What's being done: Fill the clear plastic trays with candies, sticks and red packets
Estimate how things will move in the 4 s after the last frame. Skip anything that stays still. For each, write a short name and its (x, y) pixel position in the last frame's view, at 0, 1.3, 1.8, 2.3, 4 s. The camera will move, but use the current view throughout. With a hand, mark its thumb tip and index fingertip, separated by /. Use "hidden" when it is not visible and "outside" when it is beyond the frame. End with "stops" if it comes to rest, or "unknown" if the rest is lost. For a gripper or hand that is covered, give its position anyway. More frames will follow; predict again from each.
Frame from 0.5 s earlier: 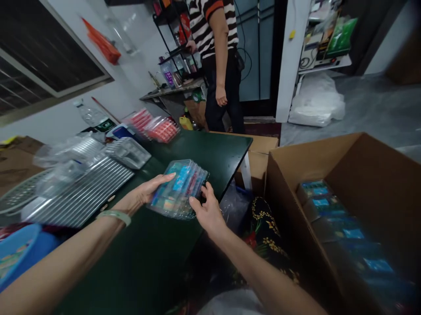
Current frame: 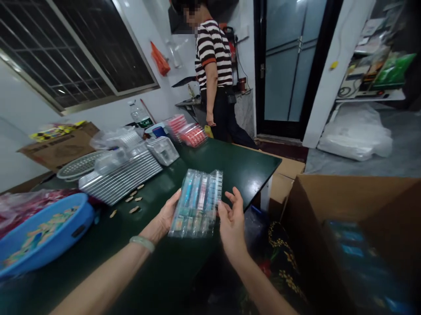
stack of filled clear plastic trays: (196, 204) outside outside (140, 302) (196, 224)
right hand: (222, 204)/(232, 189) (157, 311)/(168, 223) (155, 292)/(164, 236) (142, 281)/(151, 233) unknown

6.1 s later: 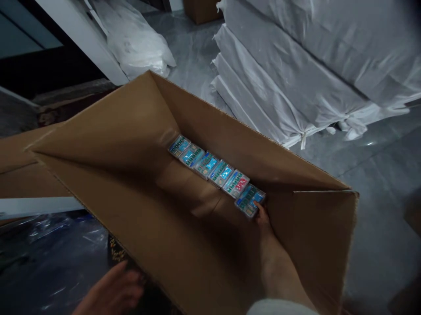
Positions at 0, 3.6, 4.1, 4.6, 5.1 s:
large open cardboard box: (210, 201) hidden hidden (223, 219) (194, 223)

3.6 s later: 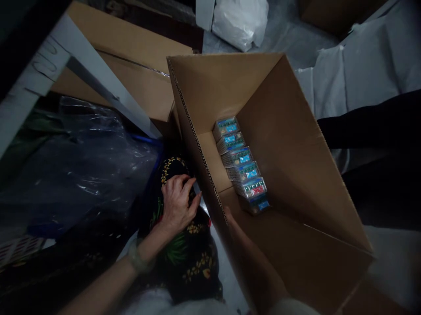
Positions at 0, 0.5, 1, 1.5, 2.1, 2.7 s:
large open cardboard box: hidden hidden (283, 213) (273, 204) (258, 173) (266, 202)
left hand: (199, 192)/(196, 180) (188, 193)/(183, 181) (176, 198)/(173, 187) (186, 190)/(182, 180) (200, 219)/(196, 207) (200, 225)/(197, 211)

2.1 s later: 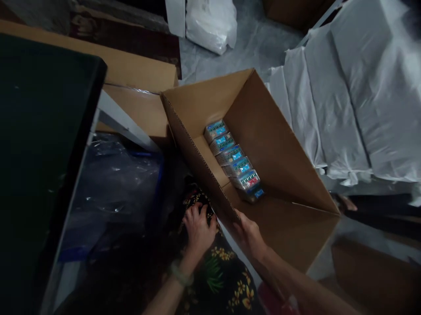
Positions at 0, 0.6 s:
large open cardboard box: (250, 171) (265, 198)

